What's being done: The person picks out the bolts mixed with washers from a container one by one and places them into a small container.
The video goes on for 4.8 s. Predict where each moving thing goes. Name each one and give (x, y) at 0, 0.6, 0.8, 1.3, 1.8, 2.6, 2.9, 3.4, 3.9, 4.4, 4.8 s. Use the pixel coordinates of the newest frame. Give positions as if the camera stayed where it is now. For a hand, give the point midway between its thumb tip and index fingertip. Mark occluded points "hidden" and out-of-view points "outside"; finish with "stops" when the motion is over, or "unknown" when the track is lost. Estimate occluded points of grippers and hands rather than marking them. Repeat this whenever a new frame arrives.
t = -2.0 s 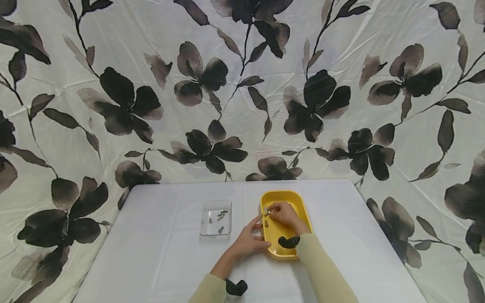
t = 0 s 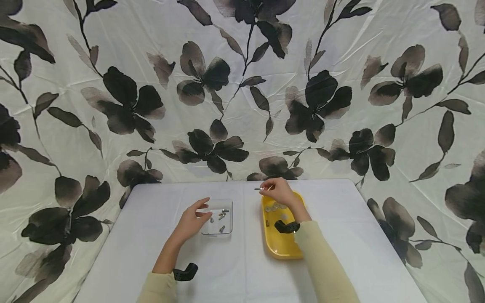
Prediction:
small metal bolt: (258, 189) (242, 190) (236, 192) (226, 200) (220, 207) (221, 214) hidden hidden hidden hidden hidden
left hand: (204, 204) (198, 210) (198, 211) (199, 215) (199, 215) (199, 215) (199, 215) (200, 205) (221, 198) (240, 202) (250, 209)
right hand: (253, 190) (237, 191) (232, 193) (222, 201) (216, 207) (215, 209) (218, 208) (232, 198) (251, 192) (260, 198) (262, 209)

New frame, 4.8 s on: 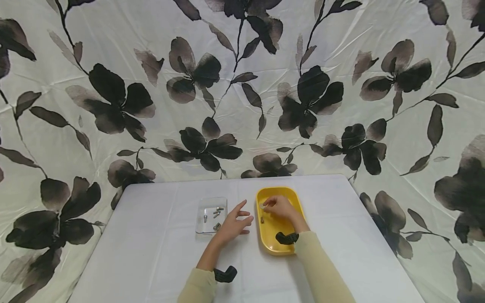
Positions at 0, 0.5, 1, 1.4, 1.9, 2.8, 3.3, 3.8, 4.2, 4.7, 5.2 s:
small metal bolt: (262, 220) (262, 220) (263, 215) (261, 211) (262, 207) (265, 207) (266, 208) (264, 204) (263, 195) (250, 190) (237, 191)
left hand: (244, 207) (253, 218) (255, 223) (255, 225) (255, 225) (254, 225) (254, 224) (252, 221) (237, 214) (210, 206) (191, 208)
right hand: (256, 207) (254, 216) (255, 214) (254, 213) (254, 209) (259, 208) (260, 209) (259, 205) (255, 197) (245, 192) (231, 191)

